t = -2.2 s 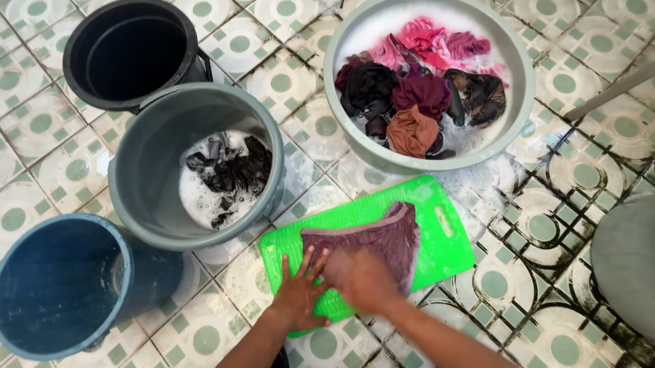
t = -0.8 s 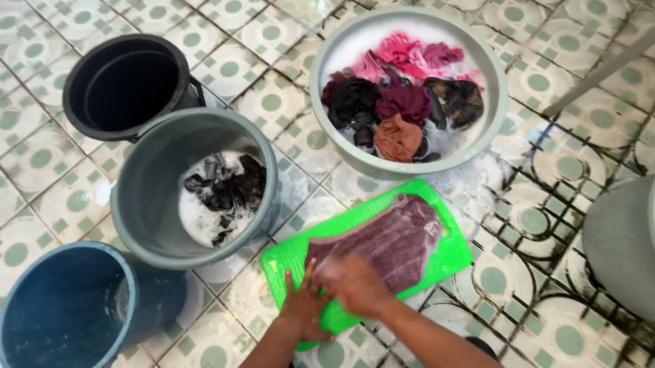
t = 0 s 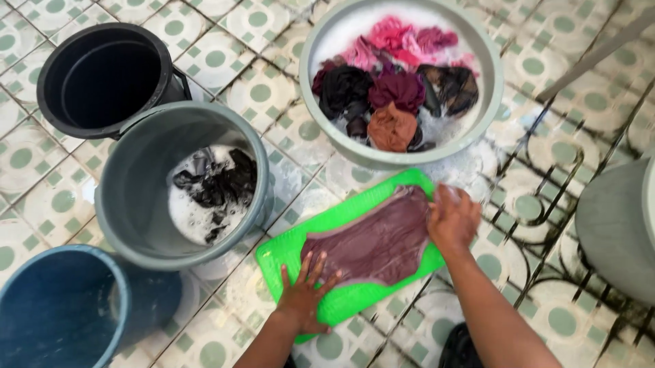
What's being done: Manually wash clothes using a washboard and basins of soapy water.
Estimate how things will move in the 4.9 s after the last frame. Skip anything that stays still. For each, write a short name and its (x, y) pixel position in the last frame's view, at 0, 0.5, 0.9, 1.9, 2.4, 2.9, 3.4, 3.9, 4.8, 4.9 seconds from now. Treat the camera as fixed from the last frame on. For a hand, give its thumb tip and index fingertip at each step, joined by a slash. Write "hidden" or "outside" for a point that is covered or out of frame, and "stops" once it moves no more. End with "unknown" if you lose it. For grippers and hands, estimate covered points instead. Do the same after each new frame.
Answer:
mauve underwear: (370, 241) (369, 245) (370, 240) (346, 257) (175, 185) (115, 192) (246, 196) (203, 180) (343, 100) (368, 103)
red scrub brush: (448, 197) (460, 201) (359, 192) (359, 179) stops
left hand: (328, 335)/(341, 274) (323, 337)/(337, 276) (326, 334)/(341, 273) (351, 264)/(347, 243) (194, 176)/(158, 164) (130, 158)/(147, 203) (230, 174)/(249, 176) (213, 167)/(192, 152) (224, 93)/(193, 62) (224, 108)/(201, 94)
right hand: (429, 208)/(432, 192) (451, 204)/(469, 193) (361, 209)/(360, 194) (357, 269)/(347, 266) (327, 289)/(309, 258) (347, 260)/(328, 249) (292, 236)/(291, 187) (199, 202)/(199, 158) (333, 140)/(325, 144) (347, 164)/(340, 161)

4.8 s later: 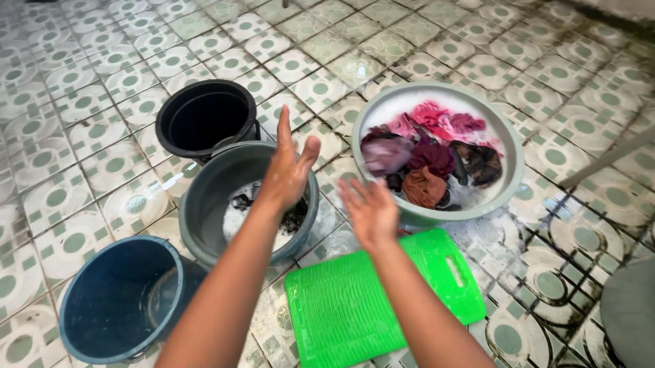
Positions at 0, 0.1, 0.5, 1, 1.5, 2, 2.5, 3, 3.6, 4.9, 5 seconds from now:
mauve underwear: (386, 155) (406, 164) stops
black underwear: hidden hidden hidden (259, 239) (239, 169) (224, 197) (213, 154) (234, 182) (229, 213) (352, 243) (356, 242)
left hand: (311, 137)/(287, 115) (299, 148)/(281, 137) (267, 259)/(265, 203) (258, 216)/(260, 217) (212, 136)/(224, 118) (232, 160)/(217, 144) (202, 97)/(190, 88) (235, 125)/(221, 111) (229, 188)/(195, 157) (243, 207)/(241, 211) (256, 208)/(270, 207)
right hand: (373, 185)/(366, 188) (380, 207)/(374, 205) (359, 316)/(357, 286) (360, 315)/(356, 285) (360, 313)/(357, 284) (361, 309)/(356, 283) (362, 309)/(358, 281) (362, 309)/(358, 281) (365, 308)/(360, 281) (458, 279)/(449, 267) (459, 279)/(456, 269)

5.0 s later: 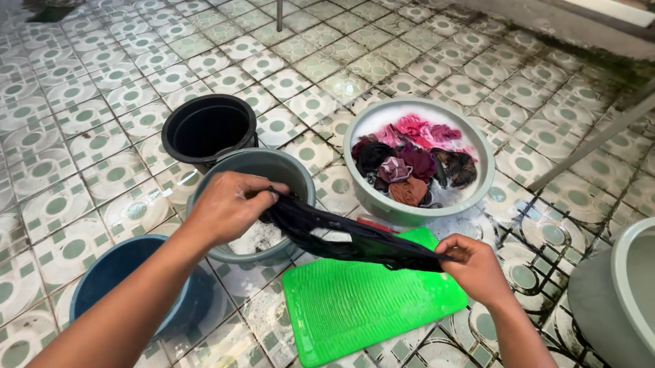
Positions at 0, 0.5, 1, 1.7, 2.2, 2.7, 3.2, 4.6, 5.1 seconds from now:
black underwear: (350, 238) (365, 277) (349, 276) (312, 227) (226, 200) (369, 166) stops
black garment with pale patch: (276, 197) (276, 197) (276, 197) (276, 197) (276, 197) (276, 197) (276, 197) hidden (259, 136)
left hand: (269, 195)/(278, 196) (324, 250)/(310, 253) (344, 251)/(318, 259) (324, 213)/(316, 187) (230, 156)/(231, 181) (286, 175)/(277, 180) (281, 262)/(268, 256) unknown
right hand: (441, 264)/(439, 255) (432, 260)/(428, 252) (370, 279)/(365, 270) (310, 256)/(312, 212) (325, 261)/(318, 246) (343, 296)/(338, 278) (343, 343)/(346, 285) (336, 332)/(341, 283) (337, 334)/(342, 283)

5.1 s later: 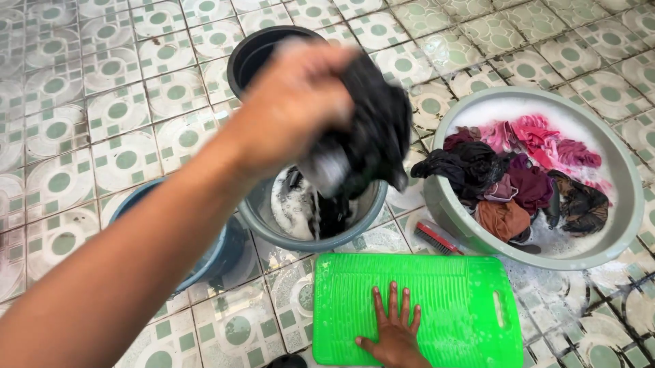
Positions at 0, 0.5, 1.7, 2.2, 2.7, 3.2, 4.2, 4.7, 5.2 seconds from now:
red scrub brush: (438, 239) (438, 239) (438, 239) (432, 234) (426, 251) (428, 251) (436, 303) (508, 311) (522, 330)
black garment with pale patch: (363, 128) (340, 191) (320, 200) (320, 200) (315, 205) (315, 202) (321, 214) (303, 215) (303, 215)
left hand: (348, 114)/(371, 104) (347, 156)/(333, 134) (337, 259)/(326, 236) (331, 255)/(321, 240) (308, 223)/(312, 185) (315, 200)/(320, 183) (319, 239)/(318, 213) (336, 318)/(329, 310) (338, 291)/(303, 288)
right hand: (356, 341)/(377, 289) (355, 341)/(377, 288) (358, 348)/(376, 291) (430, 260)/(435, 228) (418, 261)/(433, 240) (420, 260)/(437, 242) (420, 306)/(440, 294) (491, 304)/(515, 314) (511, 351)/(512, 320)

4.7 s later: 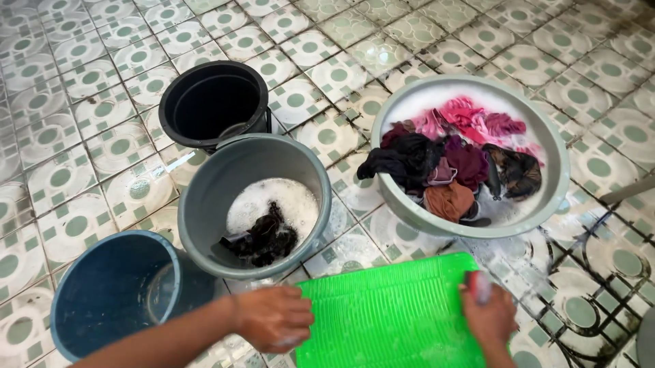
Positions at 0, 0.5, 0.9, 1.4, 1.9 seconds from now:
red scrub brush: (478, 289) (495, 307) (525, 321) outside hidden
green plastic washboard: (389, 319) (395, 317) (413, 302) (414, 283) outside
left hand: (301, 340)/(293, 334) (313, 311)/(281, 316) (321, 335)/(295, 295) outside/(308, 328) outside
right hand: (462, 286)/(487, 291) (493, 327)/(488, 296) (524, 321)/(506, 283) (538, 309)/(509, 254) unknown

